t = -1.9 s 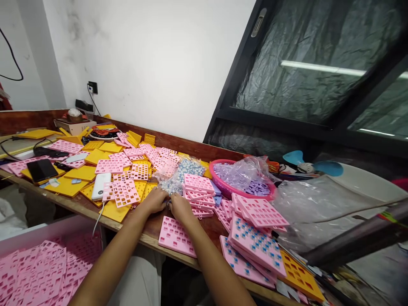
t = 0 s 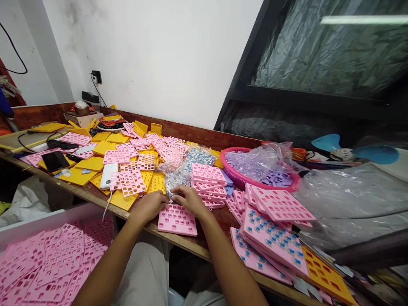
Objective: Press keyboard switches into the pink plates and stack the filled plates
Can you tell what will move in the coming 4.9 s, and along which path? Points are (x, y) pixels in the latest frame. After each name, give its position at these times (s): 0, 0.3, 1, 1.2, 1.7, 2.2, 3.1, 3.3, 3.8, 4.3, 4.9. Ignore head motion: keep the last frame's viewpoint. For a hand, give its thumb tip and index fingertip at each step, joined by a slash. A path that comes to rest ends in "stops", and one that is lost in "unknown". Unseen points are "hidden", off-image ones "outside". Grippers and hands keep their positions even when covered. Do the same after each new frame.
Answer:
left hand: (167, 205)/(168, 208) (166, 204)/(168, 206) (166, 200)/(168, 203) (173, 201)/(176, 202) (169, 202)/(176, 202) (166, 202)/(173, 203) (174, 203)/(172, 202) (172, 204)/(172, 203) (170, 205)/(174, 207) (173, 200)/(178, 199) (170, 191)/(173, 194)
right hand: (173, 197)/(171, 194) (171, 199)/(172, 197) (173, 208)/(168, 207) (178, 210)/(175, 207) (178, 207)/(175, 204) (176, 207)/(172, 206) (172, 204)/(170, 202) (172, 205)/(171, 206) (172, 214)/(171, 206) (174, 214)/(175, 205) (177, 193)/(175, 193)

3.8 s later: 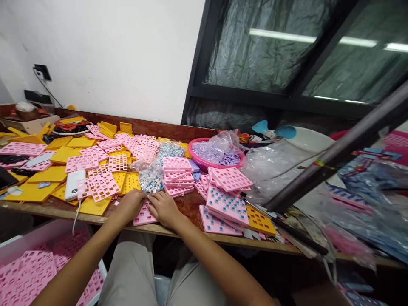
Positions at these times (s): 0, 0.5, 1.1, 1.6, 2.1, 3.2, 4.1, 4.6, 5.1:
left hand: (145, 198)/(150, 199) (148, 193)/(152, 191) (145, 186)/(149, 188) (146, 188)/(145, 188) (140, 201)/(142, 200) (138, 202)/(142, 200) (145, 192)/(149, 191) (149, 192)/(156, 185) (151, 190)/(154, 188)
right hand: (148, 206)/(147, 199) (150, 206)/(150, 197) (152, 186)/(150, 187) (157, 189)/(154, 187) (159, 197)/(155, 197) (148, 186)/(149, 186) (162, 199)/(157, 196) (165, 201)/(164, 199) (165, 200)/(163, 200)

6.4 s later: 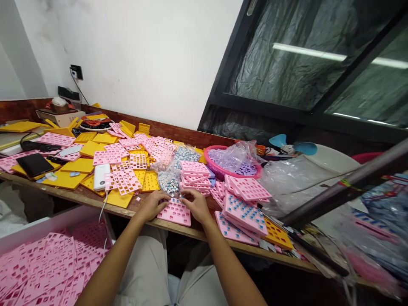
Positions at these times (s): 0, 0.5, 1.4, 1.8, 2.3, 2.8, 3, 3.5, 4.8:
left hand: (167, 204)/(172, 201) (168, 201)/(172, 200) (164, 202)/(168, 204) (169, 188)/(170, 190) (165, 191)/(168, 191) (165, 202)/(169, 198) (161, 205)/(163, 203) (165, 207)/(168, 206) (169, 190)/(171, 189)
right hand: (181, 198)/(180, 193) (189, 204)/(187, 202) (184, 200)/(182, 199) (174, 189)/(173, 190) (174, 188)/(174, 188) (190, 197)/(186, 195) (189, 199)/(184, 198) (181, 206)/(178, 200) (175, 202)/(174, 203)

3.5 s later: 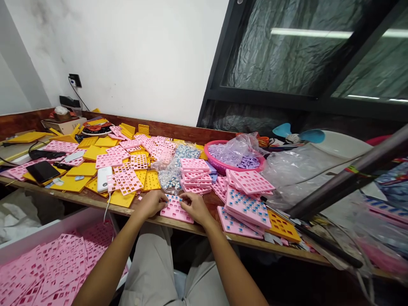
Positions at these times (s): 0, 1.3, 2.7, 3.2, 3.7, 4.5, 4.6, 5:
left hand: (166, 204)/(169, 203) (170, 188)/(173, 187) (164, 204)/(173, 199) (163, 206)/(173, 197) (170, 206)/(172, 203) (173, 205)/(173, 205) stops
right hand: (181, 203)/(178, 198) (176, 199)/(176, 201) (172, 192)/(171, 189) (170, 187)/(170, 187) (179, 203)/(176, 202) (179, 198)/(176, 200) stops

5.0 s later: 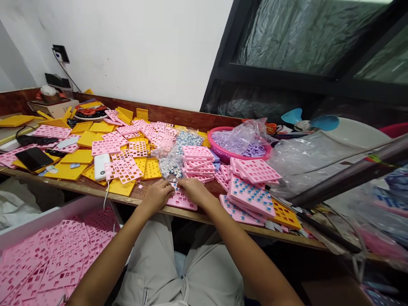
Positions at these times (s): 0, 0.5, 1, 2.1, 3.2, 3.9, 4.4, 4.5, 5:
left hand: (175, 193)/(175, 193) (175, 193)/(173, 194) (176, 201)/(176, 202) (171, 177)/(176, 174) (168, 200)/(169, 200) (165, 203)/(166, 203) (172, 174)/(175, 176) (171, 173)/(174, 175) (172, 174)/(171, 175)
right hand: (182, 188)/(178, 189) (181, 179)/(179, 178) (173, 170)/(173, 170) (185, 196)/(184, 197) (171, 172)/(172, 170) (176, 195)/(172, 194) (179, 195)/(175, 193) (179, 195)/(175, 193) (175, 201)/(175, 196)

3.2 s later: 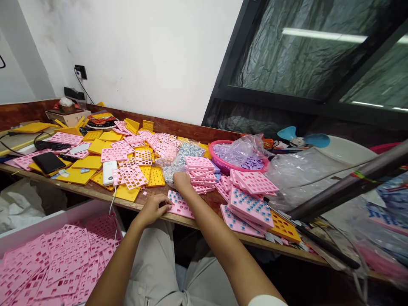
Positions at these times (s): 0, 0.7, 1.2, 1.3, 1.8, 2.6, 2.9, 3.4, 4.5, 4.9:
left hand: (171, 207)/(172, 207) (168, 209)/(169, 210) (175, 183)/(177, 184) (174, 182)/(176, 184) (175, 182)/(174, 183) (179, 204)/(179, 205) (178, 203)/(177, 204) (175, 204)/(173, 204) unknown
right hand: (174, 181)/(175, 178) (179, 203)/(175, 201) (182, 203)/(178, 201) (182, 203)/(178, 201) (178, 208)/(178, 203) (175, 182)/(175, 181) (178, 182)/(176, 182) (185, 203)/(183, 201) (188, 204)/(182, 202) (184, 213)/(180, 205)

